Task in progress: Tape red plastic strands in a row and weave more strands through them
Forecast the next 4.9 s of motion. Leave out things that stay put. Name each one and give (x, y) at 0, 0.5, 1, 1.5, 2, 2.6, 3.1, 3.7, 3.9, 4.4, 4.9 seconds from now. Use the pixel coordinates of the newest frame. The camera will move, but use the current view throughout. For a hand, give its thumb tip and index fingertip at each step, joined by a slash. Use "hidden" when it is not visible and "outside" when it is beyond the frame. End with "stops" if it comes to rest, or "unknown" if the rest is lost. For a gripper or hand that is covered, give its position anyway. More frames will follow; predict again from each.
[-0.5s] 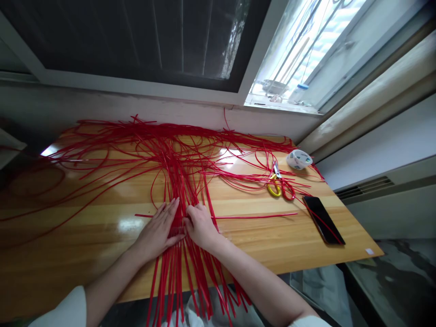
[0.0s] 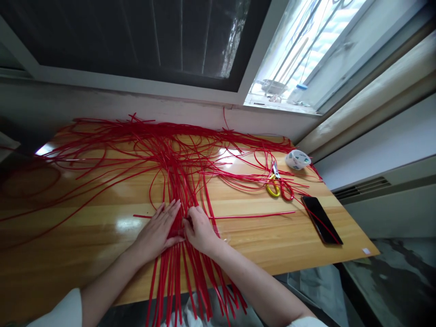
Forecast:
taped row of red plastic strands: (187, 232) (187, 233) (191, 234) (186, 236) (187, 236) (188, 235) (188, 232) (189, 223) (189, 226) (189, 227) (192, 232)
left hand: (184, 238)/(182, 204) (183, 237)/(183, 206) (180, 229)/(186, 208) (164, 213)/(165, 201) (161, 207)/(166, 206) (152, 208)/(157, 205) (176, 163)/(176, 165) (182, 136)/(180, 135) (166, 131)/(162, 133) (183, 182)/(185, 178) (209, 224)/(202, 198)
right hand: (189, 221)/(188, 223) (186, 218)/(186, 216) (197, 278)/(200, 282) (196, 239)/(194, 241) (187, 224)/(185, 224) (179, 212)/(177, 212) (204, 176)/(206, 172) (203, 137)/(203, 138) (210, 137)/(211, 141) (220, 195)/(221, 198) (209, 198)/(209, 192)

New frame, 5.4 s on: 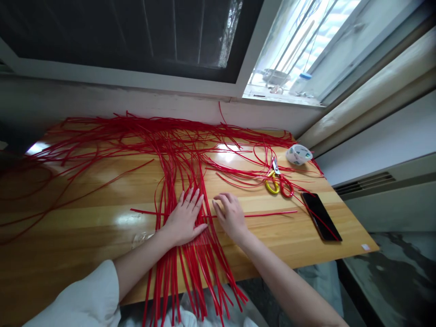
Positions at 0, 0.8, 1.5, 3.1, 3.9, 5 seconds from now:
left hand: (207, 225)/(204, 197) (202, 216)/(203, 194) (202, 310)/(222, 281) (195, 208)/(202, 192) (184, 207)/(192, 190) (139, 214)/(131, 206)
right hand: (216, 202)/(213, 199) (233, 233)/(229, 234) (227, 276)/(230, 288) (208, 281)/(199, 297) unknown

